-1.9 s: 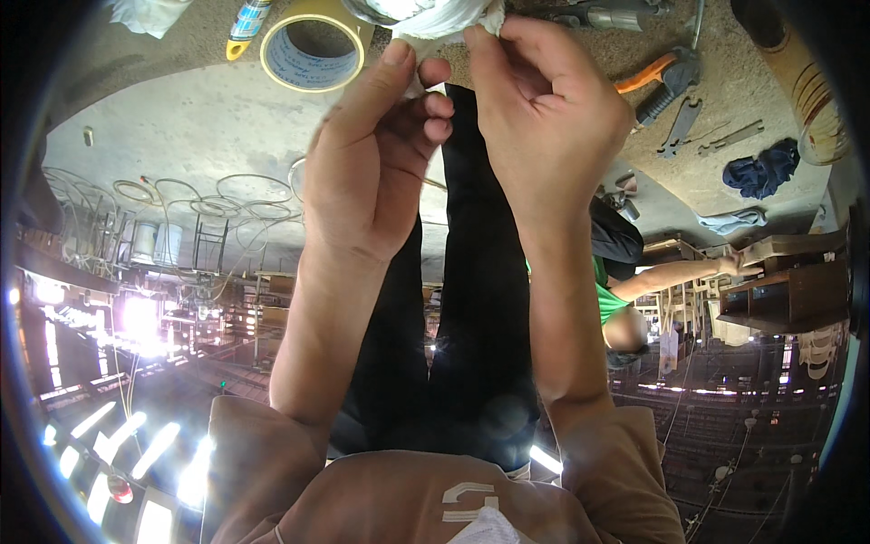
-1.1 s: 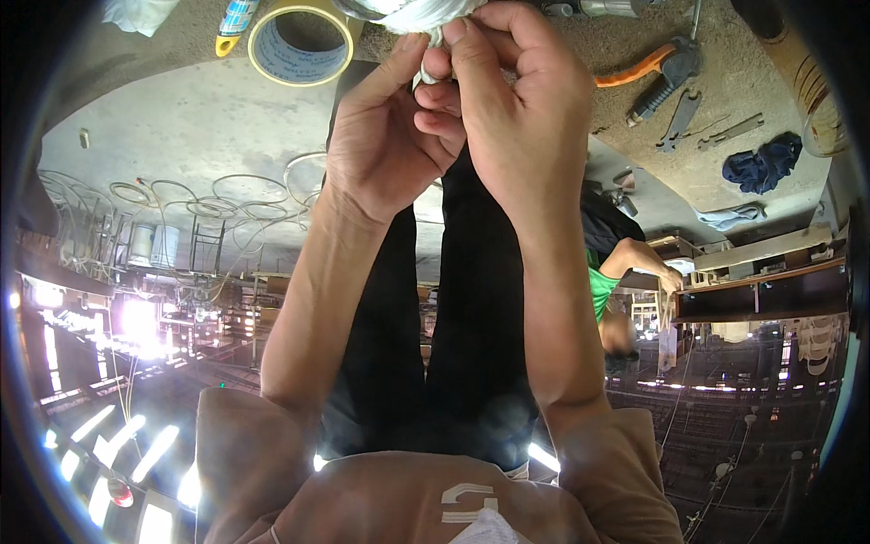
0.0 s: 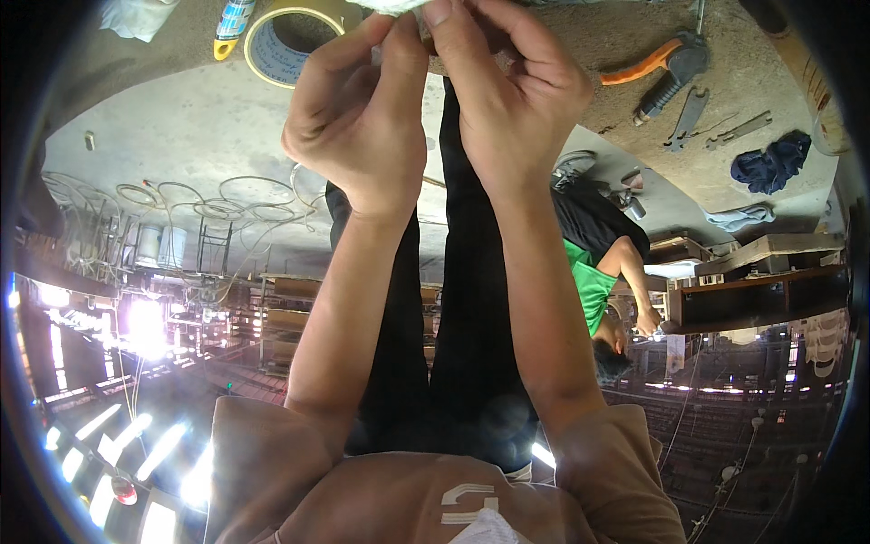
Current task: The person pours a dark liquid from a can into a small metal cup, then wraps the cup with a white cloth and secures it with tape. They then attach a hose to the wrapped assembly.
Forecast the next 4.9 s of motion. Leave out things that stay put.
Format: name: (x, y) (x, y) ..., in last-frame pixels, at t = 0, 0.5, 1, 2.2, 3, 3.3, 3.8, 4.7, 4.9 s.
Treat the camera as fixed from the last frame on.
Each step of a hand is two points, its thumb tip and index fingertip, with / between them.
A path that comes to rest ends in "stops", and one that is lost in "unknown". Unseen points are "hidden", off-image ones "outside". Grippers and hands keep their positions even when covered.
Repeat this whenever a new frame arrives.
spray gun with cup wrapped in white cloth: (397, 5) (396, 11) (396, 10) (392, 4) (386, 5) outside outside outside outside
left hand: (394, 31)/(381, 26) (404, 32)/(403, 22) (378, 31)/(379, 8) (380, 55)/(401, 31) (373, 61)/(404, 32) (366, 52)/(399, 21) (361, 60)/(390, 34) (379, 81)/(406, 58) (344, 74)/(370, 44)
right hand: (435, 13)/outside (430, 29)/outside (422, 42)/(426, 1) (450, 20)/(458, 33) (433, 43)/(440, 20) (438, 34)/(440, 18) (428, 44)/(438, 27) (435, 56)/(424, 60) (391, 66)/(381, 61)

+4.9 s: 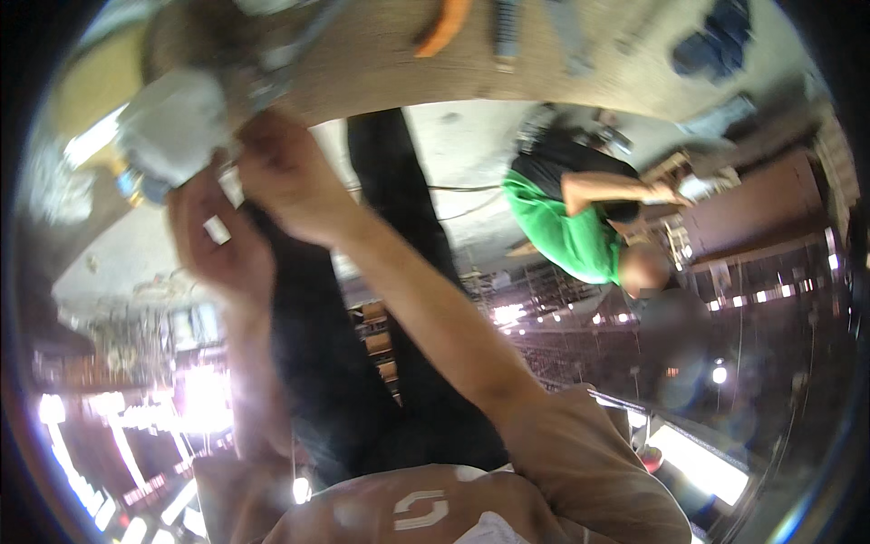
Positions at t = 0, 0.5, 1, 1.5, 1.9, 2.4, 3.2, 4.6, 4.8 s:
left hand: (210, 188)/(212, 158) (181, 196)/(185, 167) (159, 207)/(149, 195) (166, 197)/(151, 176) (176, 189)/(171, 161) (175, 179)/(168, 160) (165, 182)/(161, 163) (158, 185)/(129, 158) (153, 183)/(124, 160)
right hand: (236, 163)/(232, 159) (216, 136)/(226, 166) (226, 130)/(227, 150) (211, 130)/(213, 142) (226, 122)/(228, 142) (223, 150)/(229, 140) (207, 185)/(219, 169) (201, 180)/(210, 150) (208, 177)/(224, 161)

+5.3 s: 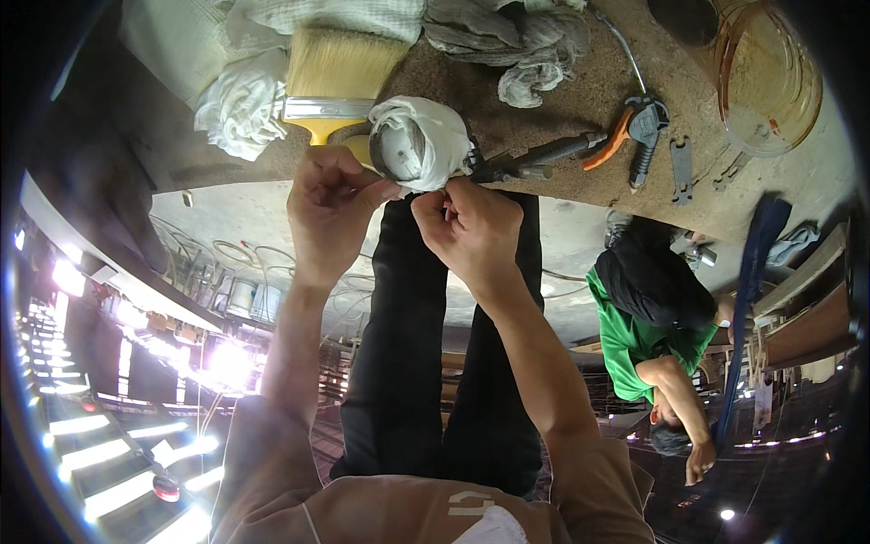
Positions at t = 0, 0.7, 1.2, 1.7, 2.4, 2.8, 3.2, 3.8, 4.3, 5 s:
spray gun with cup wrapped in white cloth: (424, 144) (433, 141) (463, 201) (407, 284) (314, 350) (276, 351) (306, 334) (317, 330) (306, 334) (276, 338)
left hand: (388, 186)/(356, 162) (406, 205)/(401, 176) (430, 282)/(421, 198) (391, 301)/(385, 269) (333, 340)/(326, 308) (291, 344)/(292, 324) (304, 336)/(305, 328) (316, 330)/(316, 323) (307, 333)/(306, 327) (274, 335)/(274, 328)
right hand: (434, 190)/(451, 210) (518, 182)/(511, 152) (438, 264)/(440, 256) (402, 394)/(400, 393) (299, 368)/(282, 367) (271, 369)/(256, 367) (235, 324)/(237, 312) (242, 237)/(245, 228) (256, 242)/(260, 229) (237, 243)/(236, 236)

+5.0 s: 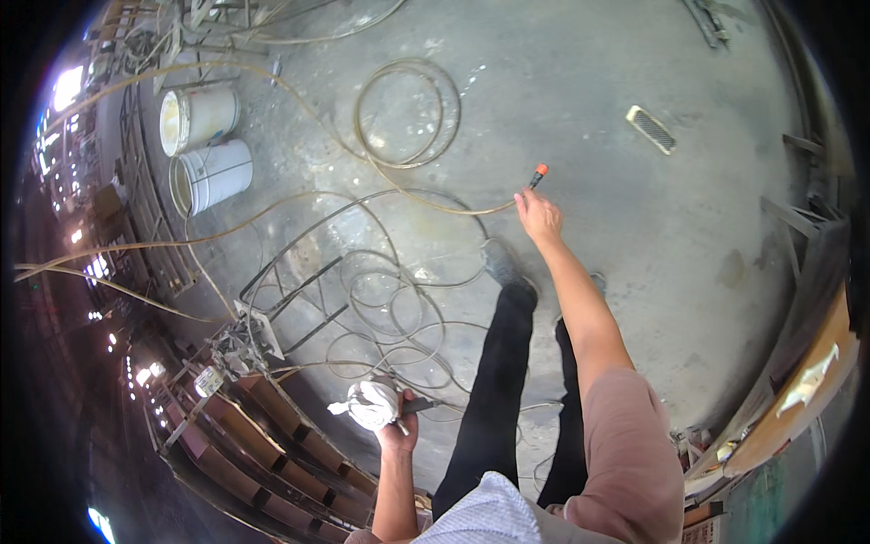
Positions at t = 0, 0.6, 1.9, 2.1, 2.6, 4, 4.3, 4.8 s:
spray gun with cup wrapped in white cloth: (375, 405) (403, 412) (439, 436) (497, 462) (513, 519) outside (615, 510) (672, 499)
yellowish air hose with orange connector: (469, 212) (517, 152) (594, 365) (608, 498) (544, 527) outside outside (690, 519)
left hand: (370, 395)/(379, 380) (400, 399)/(406, 377) (418, 433)/(423, 407) (468, 461)/(465, 427) (486, 521)/(494, 501) outside/(592, 535) (616, 515)/(628, 496) (671, 528)/(692, 486)
right hand: (521, 198)/(528, 189) (590, 182)/(592, 186) (661, 329)/(653, 308) (698, 462)/(695, 431) (602, 489)/(590, 438) (537, 534)/(576, 507) (582, 522)/(633, 522) (628, 506)/(659, 495)

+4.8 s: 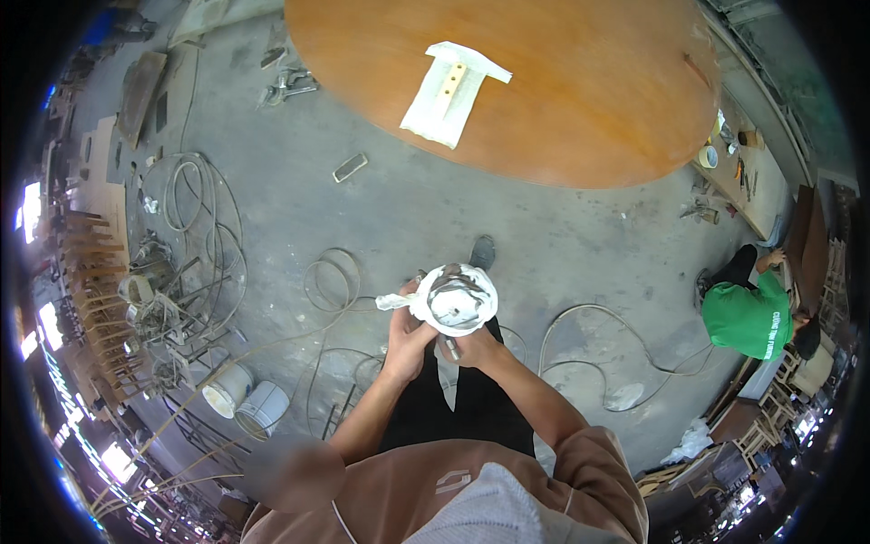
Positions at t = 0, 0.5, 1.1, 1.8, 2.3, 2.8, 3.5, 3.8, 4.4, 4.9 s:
spray gun with cup wrapped in white cloth: (455, 301) (471, 293) (445, 245) (448, 250) (454, 273) (448, 267) (432, 250) (442, 255) (491, 272) (512, 270)
yellowish air hose with orange connector: (356, 310) (399, 254) (391, 282) (389, 287) (395, 286) (388, 284) (358, 263) (361, 264) (390, 270) (423, 246)
left hand: (442, 320)/(424, 283) (467, 316)/(476, 300) (444, 308)/(454, 298) (448, 310)/(458, 308) (450, 316)/(461, 309) (435, 318)/(442, 310) (403, 303)/(410, 276) (406, 302)/(416, 280) (450, 310)/(462, 295) (471, 293)/(484, 285)
right hand: (438, 339)/(424, 313) (435, 316)/(433, 289) (409, 265)/(412, 266) (414, 273)/(418, 266) (415, 297)/(418, 275) (411, 292)/(413, 275) (416, 284)/(418, 273) (422, 292)/(427, 278) (454, 301)/(462, 294) (470, 301)/(473, 285)

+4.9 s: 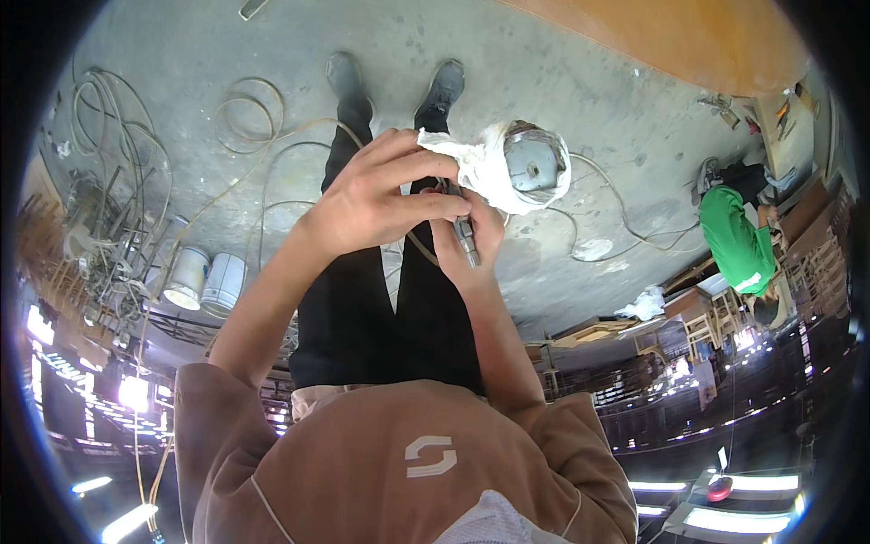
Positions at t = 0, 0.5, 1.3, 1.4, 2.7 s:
spray gun with cup wrapped in white cloth: (508, 169) (500, 161) (500, 179) (500, 180) (502, 251)
yellowish air hose with orange connector: (347, 131) (358, 130) (340, 179) (339, 180) (333, 205)
left hand: (436, 207)/(459, 206) (429, 210)/(464, 213) (441, 281)/(472, 271) (445, 282)/(473, 269) (412, 340)/(427, 325)
right hand: (433, 205)/(438, 182) (432, 204)/(437, 176) (421, 217)/(431, 195) (439, 218)/(435, 197) (456, 222)/(460, 229)

